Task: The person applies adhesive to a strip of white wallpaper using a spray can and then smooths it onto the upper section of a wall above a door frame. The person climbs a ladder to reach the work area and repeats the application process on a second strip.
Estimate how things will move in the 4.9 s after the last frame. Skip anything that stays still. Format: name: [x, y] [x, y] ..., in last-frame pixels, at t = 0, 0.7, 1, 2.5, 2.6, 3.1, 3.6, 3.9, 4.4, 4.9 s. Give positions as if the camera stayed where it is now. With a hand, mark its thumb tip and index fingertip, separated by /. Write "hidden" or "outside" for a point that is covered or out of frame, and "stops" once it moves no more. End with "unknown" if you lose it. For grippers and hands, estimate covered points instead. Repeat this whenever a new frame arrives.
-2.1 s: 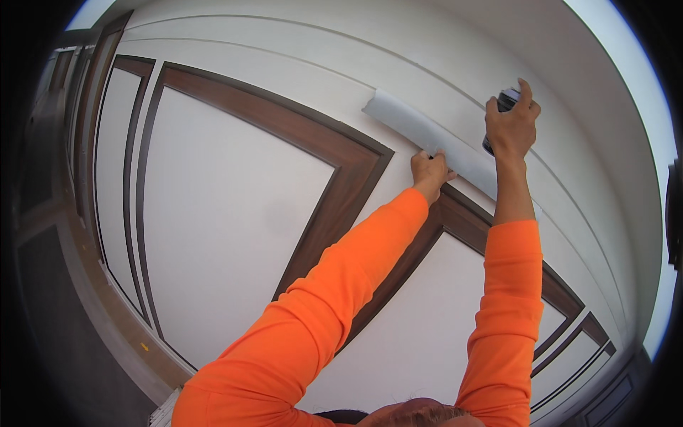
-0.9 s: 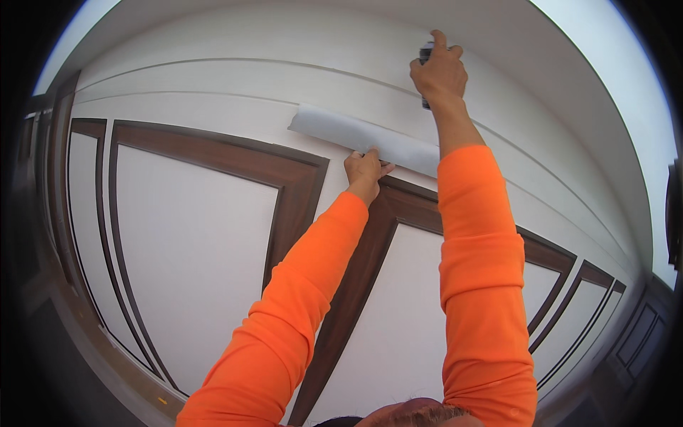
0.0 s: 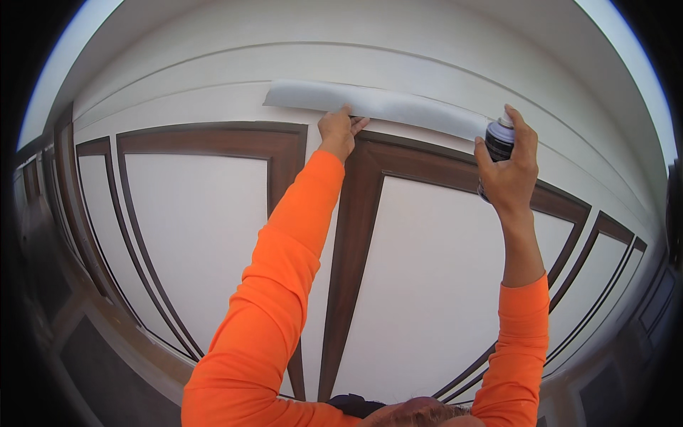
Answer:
black and lavender spray can: [495, 158] [488, 188] [439, 139] [442, 128] [431, 119] [474, 123] [434, 108] [488, 139] [423, 134] [496, 178]
right hand: [485, 140]/[509, 106] [477, 171]/[503, 145] [428, 133]/[447, 105] [431, 119]/[455, 95] [424, 112]/[446, 87] [470, 108]/[497, 94] [424, 98]/[448, 74] [485, 123]/[512, 110] [415, 127]/[435, 102] [489, 162]/[526, 150]

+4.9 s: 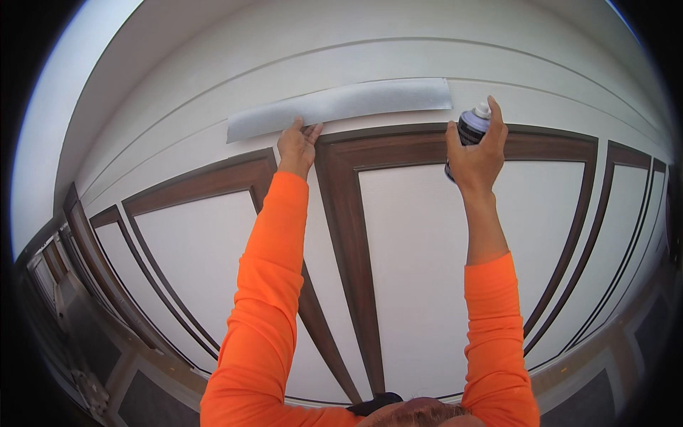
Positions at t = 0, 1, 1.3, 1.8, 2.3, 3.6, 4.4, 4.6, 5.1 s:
black and lavender spray can: [467, 141] [446, 341] [426, 365] [442, 365] [459, 365] [436, 373] [485, 382] [495, 382] [482, 385]
long white paper strip: [337, 102] [369, 302] [408, 315] [448, 333] [469, 333] [447, 342] [495, 355] [502, 359] [478, 365]
left hand: [298, 117]/[300, 118] [361, 308]/[367, 307] [391, 323]/[397, 320] [423, 343]/[430, 345] [304, 403]/[290, 398] [348, 423]/outside [333, 423]/[321, 419] outside [347, 426]/outside
right hand: [456, 125]/[491, 98] [430, 349]/[454, 306] [415, 366]/[432, 340] [440, 366]/[452, 335] [456, 362]/[469, 334] [428, 378]/[430, 350] [478, 385]/[487, 357] [491, 384]/[502, 359] [481, 387]/[488, 363]

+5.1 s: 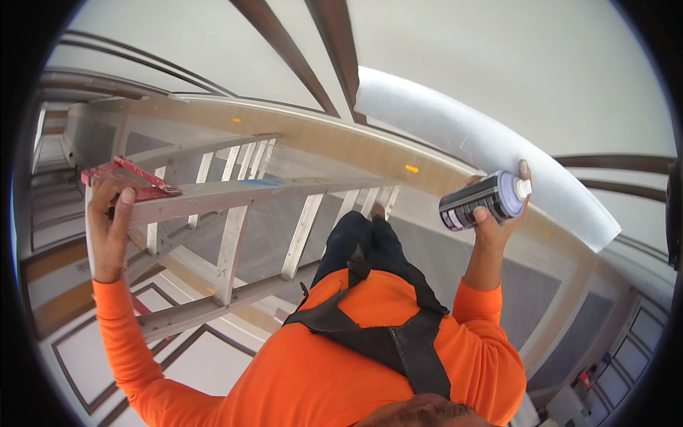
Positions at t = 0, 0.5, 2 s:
black and lavender spray can: [482, 201] [436, 163] [452, 233]
long white paper strip: [502, 147] [445, 130] [451, 217]
left hand: [130, 190]/[131, 192] [151, 185]/[134, 162] [385, 288]/[380, 278]
right hand: [479, 209]/[518, 161] [437, 160]/[450, 125] [456, 241]/[466, 207]

